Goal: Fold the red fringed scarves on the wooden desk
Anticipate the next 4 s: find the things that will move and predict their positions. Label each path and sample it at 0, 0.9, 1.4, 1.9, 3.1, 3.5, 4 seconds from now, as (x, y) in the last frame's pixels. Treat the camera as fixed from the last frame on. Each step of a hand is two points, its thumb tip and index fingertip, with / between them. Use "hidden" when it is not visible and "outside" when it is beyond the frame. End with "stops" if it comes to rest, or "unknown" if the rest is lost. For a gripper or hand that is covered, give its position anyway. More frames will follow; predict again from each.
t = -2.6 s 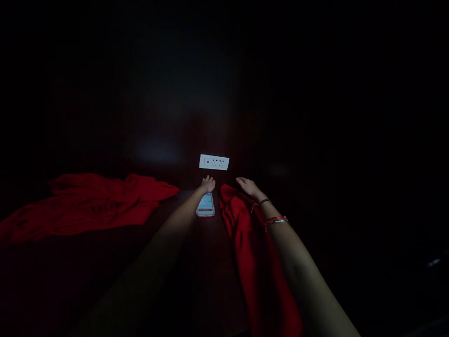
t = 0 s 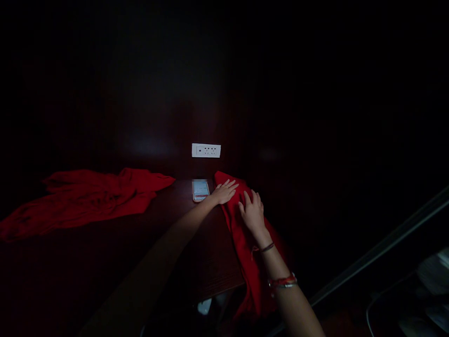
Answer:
red fringed scarf: (250, 239) (246, 226) stops
red fringed scarf: (88, 200) (88, 200) (88, 200) (101, 202) (164, 187) (154, 199) (153, 200)
left hand: (236, 192)/(240, 185) (160, 215)/(161, 202) (118, 217)/(107, 206) (103, 211)/(86, 201) (92, 206)/(68, 198) (125, 214)/(108, 195) (84, 211)/(74, 205)
right hand: (241, 205)/(244, 195) (183, 212)/(189, 201) (153, 225)/(159, 215) (147, 212)/(149, 201) (203, 147)/(204, 144) (153, 221)/(155, 200) (194, 195)/(191, 190)

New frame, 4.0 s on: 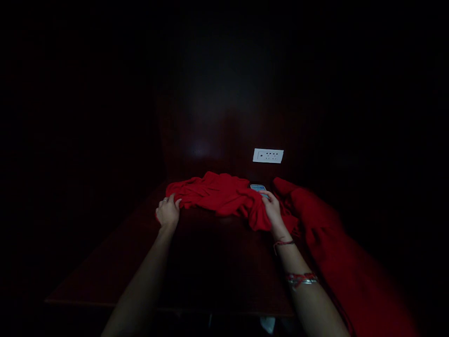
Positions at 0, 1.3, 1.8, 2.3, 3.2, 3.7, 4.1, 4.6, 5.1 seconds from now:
red fringed scarf: (224, 198) (226, 218) (214, 212) (260, 65) (201, 219) (194, 216) (177, 211) stops
red fringed scarf: hidden hidden hidden (196, 201) (196, 201) (198, 186) (187, 188) (178, 184) (183, 186)
left hand: (178, 199)/(172, 194) (174, 202)/(173, 190) (181, 193)/(192, 182) (128, 88)/(130, 77) (170, 190)/(170, 186) (183, 197)/(179, 184) (181, 197)/(171, 186) (176, 193)/(167, 179) (169, 189)/(166, 176)
right hand: (263, 199)/(258, 194) (297, 188)/(296, 181) (253, 191)/(251, 195) (322, 92)/(310, 94) (227, 197)/(224, 192) unknown

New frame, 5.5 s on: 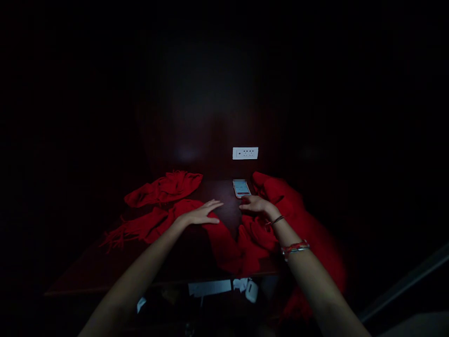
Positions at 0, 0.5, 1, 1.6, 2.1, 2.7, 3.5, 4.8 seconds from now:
red fringed scarf: (207, 225) (205, 223) (207, 227) (212, 212) (214, 205) (217, 215) (218, 213) (204, 202)
left hand: (215, 219)/(220, 205) (195, 200)/(200, 193) (206, 209)/(205, 211) (208, 205)/(211, 200) (204, 199)/(204, 200) (219, 210)/(219, 209) (215, 199)/(216, 196) (181, 189)/(185, 185)
right hand: (240, 208)/(241, 198) (231, 201)/(228, 197) (233, 227)/(230, 224) (235, 204)/(234, 204) (236, 202)/(233, 201) (230, 209)/(231, 210) (225, 210)/(224, 208) (240, 207)/(239, 201)

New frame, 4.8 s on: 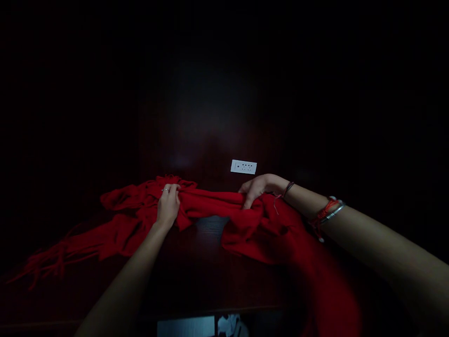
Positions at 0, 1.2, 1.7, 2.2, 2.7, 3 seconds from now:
red fringed scarf: (209, 203) (210, 232) (223, 218) (213, 203) (203, 216) (204, 216)
left hand: (175, 192)/(179, 189) (186, 204)/(187, 203) (176, 199)/(174, 199) (178, 201)/(180, 194) (215, 236)/(219, 229) (208, 217)/(211, 220)
right hand: (246, 215)/(243, 210) (228, 237)/(222, 227) (271, 206)/(268, 206) (274, 162)/(271, 162) (232, 238)/(227, 229) (218, 234)/(219, 229)

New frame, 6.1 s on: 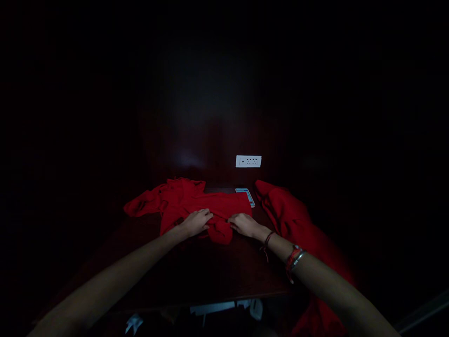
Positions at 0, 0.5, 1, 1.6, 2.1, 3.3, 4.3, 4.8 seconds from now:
red fringed scarf: (214, 211) (220, 176) (215, 225) (206, 226) (214, 205) (216, 220) (218, 222) (219, 222)
left hand: (210, 225)/(214, 221) (190, 148)/(194, 148) (205, 238)/(210, 232) (201, 191)/(206, 190) (189, 192)/(191, 190) (205, 204)/(207, 202) (212, 217)/(219, 217) (195, 203)/(193, 200)
right hand: (231, 225)/(227, 224) (272, 163)/(265, 158) (227, 232)/(215, 223) (237, 199)/(236, 190) (243, 192)/(245, 187) (237, 203)/(234, 195) (240, 218)/(233, 219) unknown

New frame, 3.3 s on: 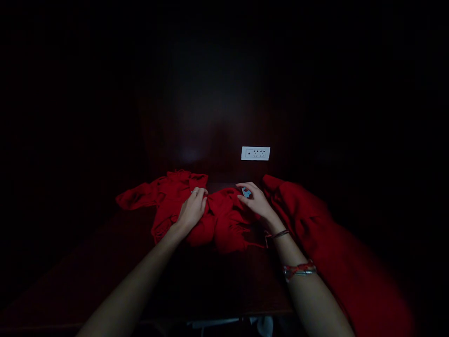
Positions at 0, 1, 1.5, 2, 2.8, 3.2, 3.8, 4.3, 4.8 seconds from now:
red fringed scarf: (217, 215) (220, 218) (222, 218) (219, 209) (225, 216) (215, 218) (222, 220) (223, 205) (220, 210)
left hand: (205, 197)/(208, 195) (213, 211)/(222, 211) (194, 196)/(192, 193) (194, 194)/(193, 184) (146, 190)/(147, 181) (199, 210)/(201, 195) (182, 205)/(184, 203) (200, 198)/(203, 198) (209, 210)/(201, 203)
right hand: (243, 196)/(239, 186) (247, 214)/(237, 215) unknown

